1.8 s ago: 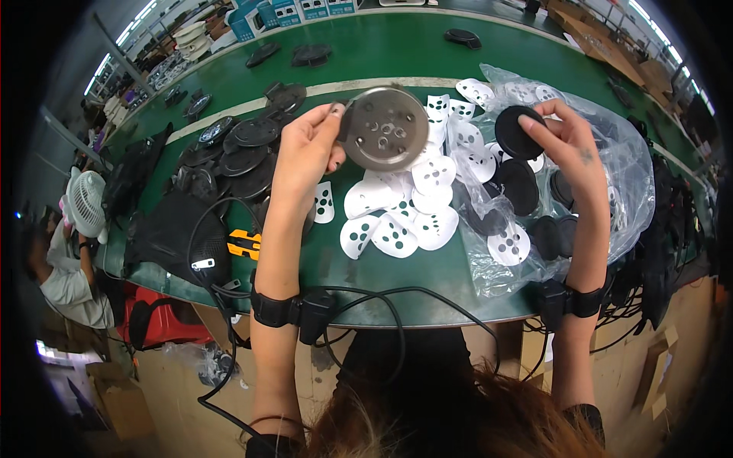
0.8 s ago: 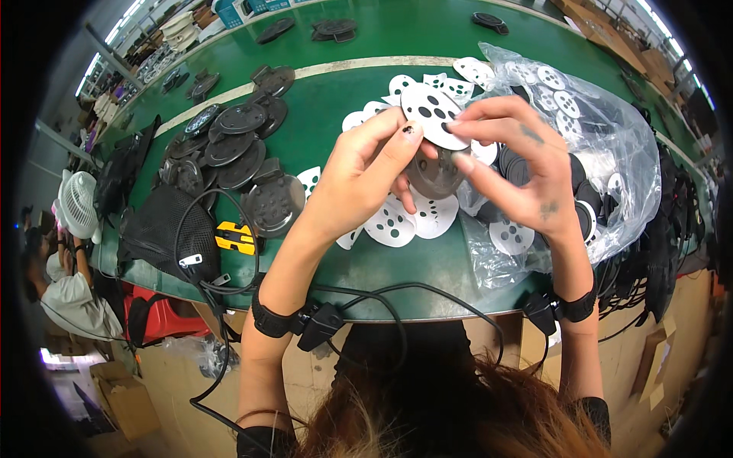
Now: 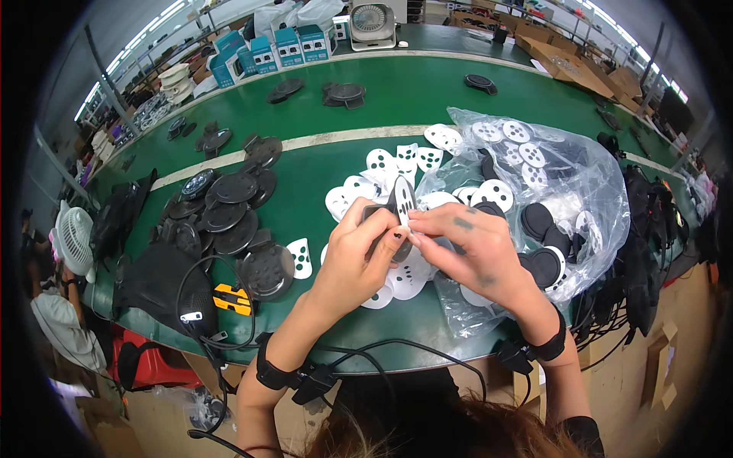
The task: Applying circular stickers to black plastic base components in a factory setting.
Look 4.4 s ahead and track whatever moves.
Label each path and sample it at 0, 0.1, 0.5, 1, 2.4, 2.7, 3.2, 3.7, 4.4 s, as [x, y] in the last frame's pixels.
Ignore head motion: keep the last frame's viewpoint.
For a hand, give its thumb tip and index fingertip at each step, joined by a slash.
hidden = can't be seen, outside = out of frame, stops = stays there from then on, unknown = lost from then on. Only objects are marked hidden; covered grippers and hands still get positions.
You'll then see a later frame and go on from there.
smoky round plastic base: [384, 227] [385, 224] [382, 227] [377, 217] [431, 249] [378, 219] [392, 215] [383, 207] [401, 218]
black circular adhesive pad: [400, 204] [402, 201] [402, 199] [386, 184] [436, 198] [399, 194] [429, 174] [436, 175] [437, 179]
white perforated backing paper: [405, 202] [407, 200] [405, 198] [482, 142] hidden hidden hidden hidden hidden
left hand: [402, 231]/[397, 237] [404, 230]/[398, 232] [403, 233]/[398, 232] [360, 204]/[366, 218] [397, 219]/[410, 228] [379, 210]/[382, 216] [378, 203]/[392, 212] [376, 204]/[391, 183] [401, 229]/[413, 207]
right hand: [421, 243]/[421, 227] [422, 242]/[425, 228] [424, 238]/[427, 225] [501, 156]/[504, 153] [428, 251]/[453, 152] [429, 240]/[443, 192] [459, 194]/[467, 183] [465, 178]/[468, 172] [431, 209]/[469, 157]

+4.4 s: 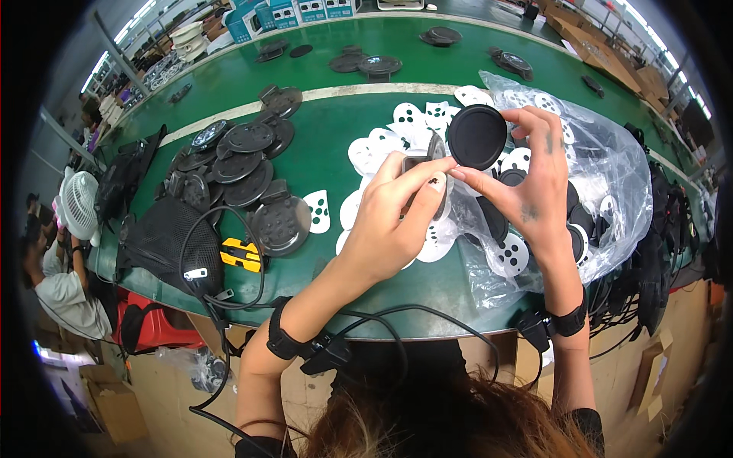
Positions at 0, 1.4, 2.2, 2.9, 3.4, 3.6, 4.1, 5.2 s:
smoky round plastic base: [435, 174] [463, 169] [462, 173] [456, 162] [452, 160] [451, 169] [443, 202] [411, 75]
black circular adhesive pad: [476, 136] [488, 157] [481, 160] [469, 139] [457, 159] [454, 171] [444, 207] [411, 73]
left hand: [435, 185]/[447, 163] [458, 211]/[443, 144] [457, 208]/[450, 148] [448, 191]/[441, 134] [444, 185]/[437, 138] [440, 191]/[436, 142] [438, 179]/[443, 173] [408, 187]/[398, 143]
right hand: [467, 168]/[512, 118] [511, 150]/[505, 143] [498, 155]/[501, 146] [481, 163]/[496, 135] [448, 191]/[472, 128] [475, 155]/[473, 154] [458, 175]/[447, 190] [437, 58]/[428, 74]

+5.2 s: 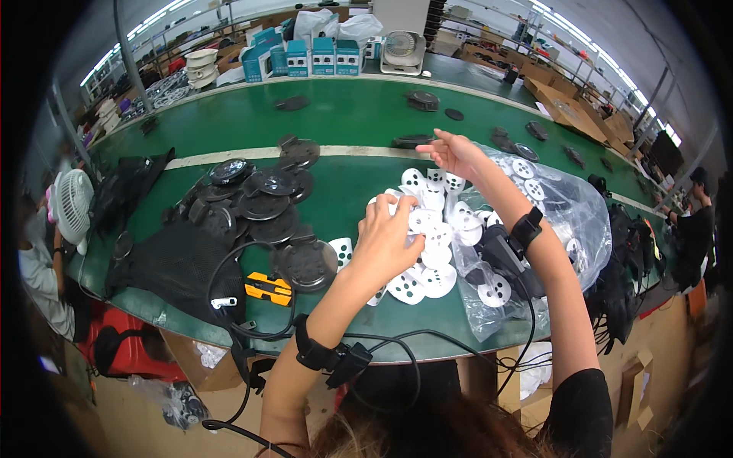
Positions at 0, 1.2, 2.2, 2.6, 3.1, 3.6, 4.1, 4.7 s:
smoky round plastic base: [412, 142] [499, 128] stops
black circular adhesive pad: [412, 140] [499, 127] stops
smoky round plastic base: hidden [378, 151] [427, 289] [440, 295] [439, 282] [444, 287] [443, 282] [419, 271]
black circular adhesive pad: hidden hidden [498, 206] [468, 217] [458, 207] [454, 209] [459, 220] [448, 199]
white perforated backing paper: hidden hidden hidden [468, 216] [459, 206] [458, 207] [463, 214] [495, 182]
left hand: [417, 238]/[411, 202] [409, 190]/[412, 181] [422, 210]/[440, 231] [450, 234]/[448, 225] [441, 226]/[442, 218] [452, 236]/[455, 227] [448, 239]/[450, 227] [420, 213]/[426, 212]
right hand: [437, 130]/[429, 143] [423, 168]/[401, 145] [495, 226]/[502, 218] [471, 237]/[471, 231] [464, 236]/[469, 220] [468, 238]/[467, 227] [472, 232]/[473, 224] [508, 192]/[507, 182]

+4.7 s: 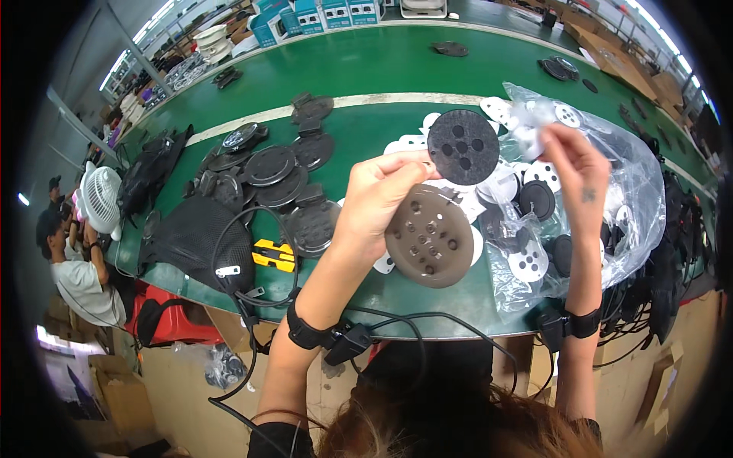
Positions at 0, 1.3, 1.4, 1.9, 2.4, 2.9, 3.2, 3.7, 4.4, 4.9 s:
smoky round plastic base: [428, 237] [443, 251] [444, 254] [445, 241] [449, 164] [466, 173] [469, 179] [468, 180] [466, 177] [471, 161]
black circular adhesive pad: [463, 147] [485, 146] [486, 147] [494, 139] [529, 140] [506, 174] [499, 175] [494, 175] [487, 172] [478, 159]
left hand: [427, 166]/[437, 163] [449, 175]/[460, 161] [449, 177]/[460, 164] [438, 160]/[451, 152] [409, 143]/[430, 141] [431, 162]/[447, 155] [447, 175]/[456, 159] [454, 181]/[458, 156] [452, 174]/[454, 155] [446, 166]/[454, 151]
right hand: [545, 139]/[542, 126] [499, 160]/[521, 126] [483, 177]/[512, 119] [496, 168]/[518, 125] [551, 146]/[542, 133] [531, 174]/[516, 155] [522, 176]/[511, 158] [514, 178]/[509, 162] [504, 173]/[501, 159] [476, 184]/[509, 132]

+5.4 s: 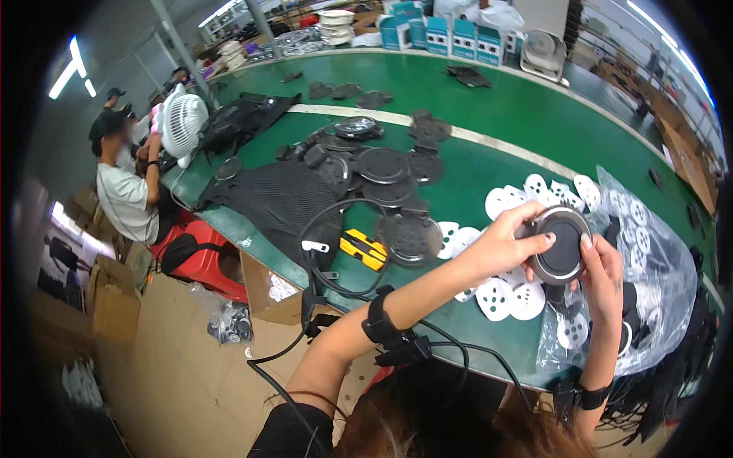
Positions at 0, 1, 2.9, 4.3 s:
smoky round plastic base: [559, 245] [553, 237] [587, 213] [591, 115]
black circular adhesive pad: [561, 245] [555, 238] [589, 213] [591, 115]
left hand: [557, 239]/[556, 223] [541, 209]/[541, 221] [494, 218]/[496, 203] [483, 212]/[480, 202]
right hand: [586, 240]/[576, 253] [581, 238]/[581, 257] [594, 244]/[597, 233] [497, 137]/[506, 123]

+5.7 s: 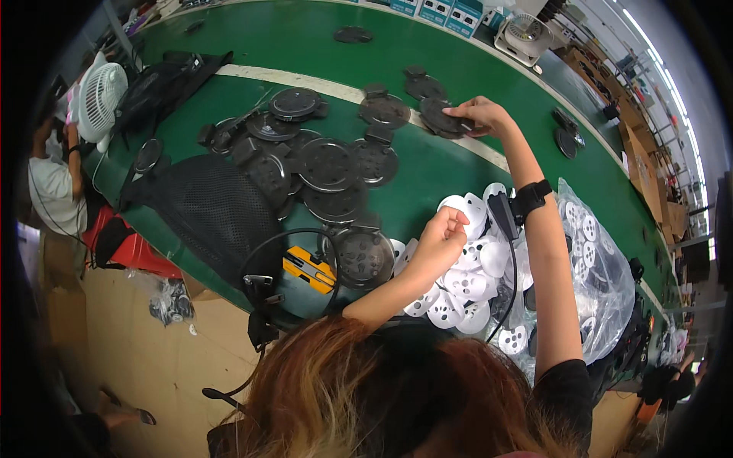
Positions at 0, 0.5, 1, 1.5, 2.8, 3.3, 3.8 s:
smoky round plastic base: [443, 116] [394, 94] [335, 119] [335, 119] [335, 119] [335, 119] hidden
smoky round plastic base: hidden hidden hidden [428, 91] [368, 175] stops
smoky round plastic base: [353, 35] [353, 35] [353, 35] [353, 35] [368, 91] [304, 153] [304, 153]
left hand: [461, 236]/[465, 223] [462, 238]/[464, 224] [463, 237]/[464, 223] [470, 232]/[470, 224] [459, 222]/[458, 208] [451, 234]/[453, 220] [460, 244]/[456, 215]
right hand: [444, 108]/[461, 112] [399, 84]/[407, 87] [421, 85]/[442, 61] [415, 89]/[428, 76] [398, 107]/[401, 90] [413, 192]/[423, 46] unknown

